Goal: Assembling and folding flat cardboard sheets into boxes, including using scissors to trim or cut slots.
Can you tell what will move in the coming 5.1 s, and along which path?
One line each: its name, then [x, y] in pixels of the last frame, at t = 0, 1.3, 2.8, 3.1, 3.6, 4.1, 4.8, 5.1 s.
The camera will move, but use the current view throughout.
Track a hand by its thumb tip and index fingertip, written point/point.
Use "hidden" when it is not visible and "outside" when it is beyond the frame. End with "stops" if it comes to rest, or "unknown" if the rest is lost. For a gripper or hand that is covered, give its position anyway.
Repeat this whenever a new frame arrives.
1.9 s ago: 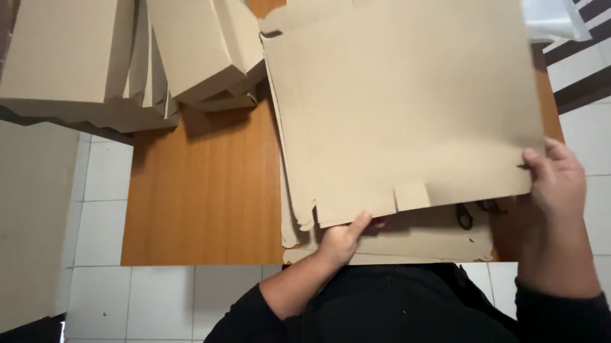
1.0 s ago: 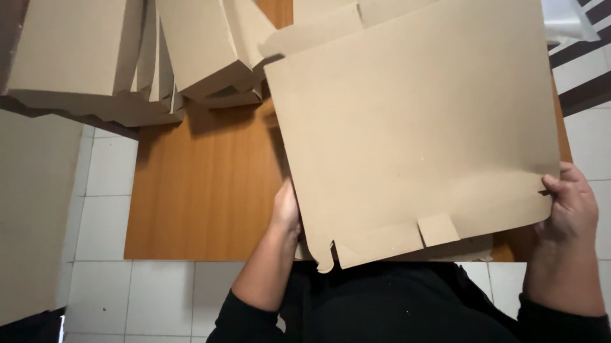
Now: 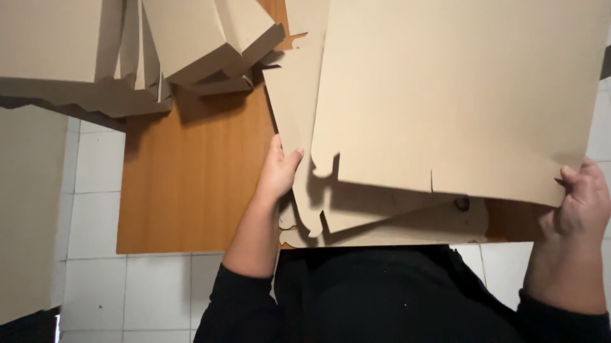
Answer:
flat cardboard box blank: [458, 86] [368, 5] stops
flat cardboard box blank: [304, 124] [404, 126] [362, 152] [371, 158] [371, 156] [389, 156] [355, 148] [360, 151]
flat cardboard box blank: [420, 229] [420, 229] [420, 229] [420, 229] [420, 229] [420, 229] [482, 143] [492, 142]
left hand: [299, 147]/[294, 133] [288, 133]/[298, 125] [281, 156]/[276, 149] [283, 159]/[280, 154] [286, 164]/[281, 155] [303, 172]/[284, 153] [272, 162]/[271, 151] [275, 163]/[276, 152]
right hand: [565, 174]/[566, 155] [463, 181]/[472, 160] [479, 180]/[489, 159] [488, 175]/[492, 158] [486, 181]/[491, 164] [489, 195]/[491, 163] [485, 90]/[486, 77] [477, 83]/[482, 74]

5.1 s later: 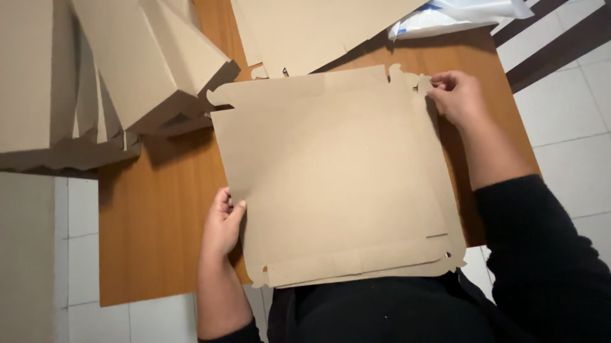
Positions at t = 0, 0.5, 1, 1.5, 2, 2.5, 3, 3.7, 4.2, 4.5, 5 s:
black-handled scissors: [499, 183] [499, 183] [499, 183] [499, 183] [499, 183] [499, 183] [499, 183] [481, 196] [485, 199] [492, 209] [504, 213]
flat cardboard box blank: [327, 174] [337, 174] [349, 180] [357, 153] [347, 100] [347, 114] [341, 125] [313, 117] [306, 116] [302, 119] [303, 126]
flat cardboard box blank: [430, 167] [429, 160] [348, 185] hidden hidden hidden hidden hidden hidden hidden hidden
left hand: [243, 200]/[243, 189] [246, 201]/[246, 189] [252, 204]/[239, 176] [241, 197]/[234, 175] [226, 183]/[216, 173] [239, 174]/[231, 160] [324, 238]/[323, 215] [334, 215]/[353, 220] [334, 214]/[353, 220] [332, 215]/[348, 206] [329, 218]/[348, 212]
right hand: [428, 92]/[432, 82] [450, 81]/[447, 84] [442, 168]/[438, 139] [457, 167]/[449, 137] [453, 140]/[451, 122] [437, 150]/[435, 131] [442, 145]/[433, 121] [484, 185]/[492, 184] [480, 216]/[508, 213] [498, 229]/[516, 228] [519, 236]/[534, 233]

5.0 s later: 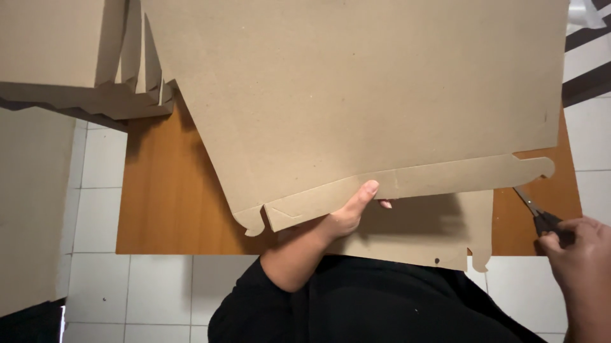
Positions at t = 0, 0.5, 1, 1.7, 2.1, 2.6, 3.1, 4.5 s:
black-handled scissors: [537, 215] [476, 241] [402, 210] [403, 211] [402, 211] [408, 209] [409, 210] [421, 208]
flat cardboard box blank: [363, 86] [357, 78] [349, 79] [353, 80] [350, 81] [362, 86] [372, 85] [368, 92]
left hand: [373, 183]/[392, 180] [368, 174]/[390, 180] [370, 173]/[389, 177] [372, 178]/[392, 189] [372, 179]/[390, 190] [380, 182]/[394, 206] [382, 186]/[396, 206] [359, 172]/[378, 185]
right hand: [550, 239]/[567, 238] [484, 237]/[488, 228] [403, 245]/[401, 239] [402, 247]/[403, 239] [401, 247]/[404, 241] [402, 241]/[401, 230] [403, 244]/[406, 235] [437, 238]/[400, 235]

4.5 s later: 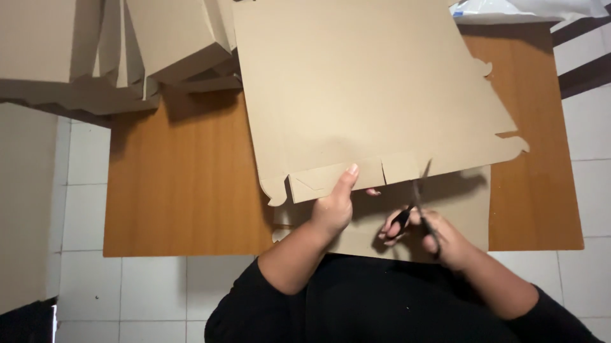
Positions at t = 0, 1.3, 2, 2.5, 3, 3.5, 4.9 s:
black-handled scissors: [419, 207] [395, 210] [395, 202] [397, 196] [396, 196] [398, 207] hidden
flat cardboard box blank: [365, 86] [365, 89] [367, 91] [371, 94] [371, 94] [376, 92] [359, 115]
left hand: [354, 168]/[374, 181] [357, 171]/[377, 172] [359, 176]/[382, 175] [364, 178]/[384, 182] [361, 177]/[382, 181] [360, 179]/[376, 183] [292, 170]/[306, 153]
right hand: [434, 236]/[396, 232] [394, 244]/[396, 245] [398, 237]/[394, 236] [401, 228]/[394, 227] [397, 229]/[393, 228] [406, 242]/[393, 232] [479, 150]/[465, 143]

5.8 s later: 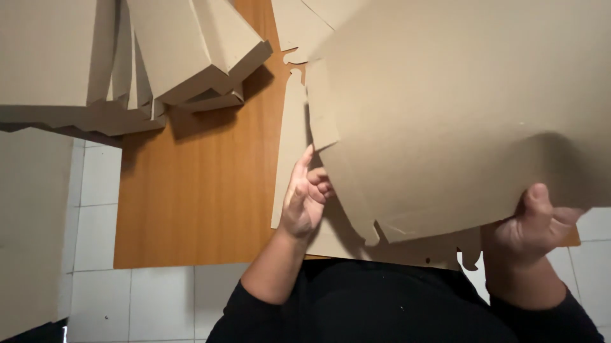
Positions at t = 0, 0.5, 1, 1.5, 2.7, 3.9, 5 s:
flat cardboard box blank: [458, 110] [447, 79] [388, 126] [402, 105] [401, 69] [391, 93] [359, 93]
left hand: [299, 184]/[313, 147] [349, 177]/[336, 152] [294, 157]/[295, 146] [320, 175]/[316, 160] [295, 127]/[291, 104] [378, 176]/[392, 187] [361, 164]/[380, 160]
right hand: [532, 187]/[562, 156] [450, 159]/[475, 139] [526, 139]/[473, 125] [466, 159]/[457, 146] [488, 125]/[489, 98] [542, 131]/[503, 127] [434, 226]/[440, 208]

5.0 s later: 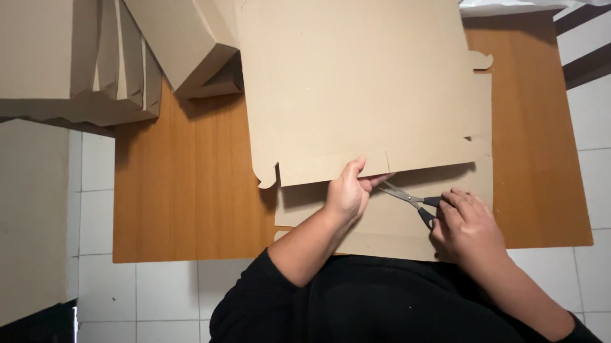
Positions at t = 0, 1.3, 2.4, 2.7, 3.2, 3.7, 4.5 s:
black-handled scissors: [416, 202] [423, 227] [397, 187] [400, 187] [401, 190] [399, 177] [394, 178]
left hand: [360, 157]/[380, 152] [370, 159]/[386, 169] [374, 160]/[393, 169] [374, 160]/[396, 173] [375, 160]/[397, 171] [378, 166]/[394, 172] [378, 164]/[398, 179]
right hand: [436, 221]/[442, 203] [436, 257]/[448, 251] [406, 214]/[401, 226] [410, 213]/[403, 227] [409, 218]/[406, 230] [409, 202]/[394, 202] [408, 206]/[403, 217]

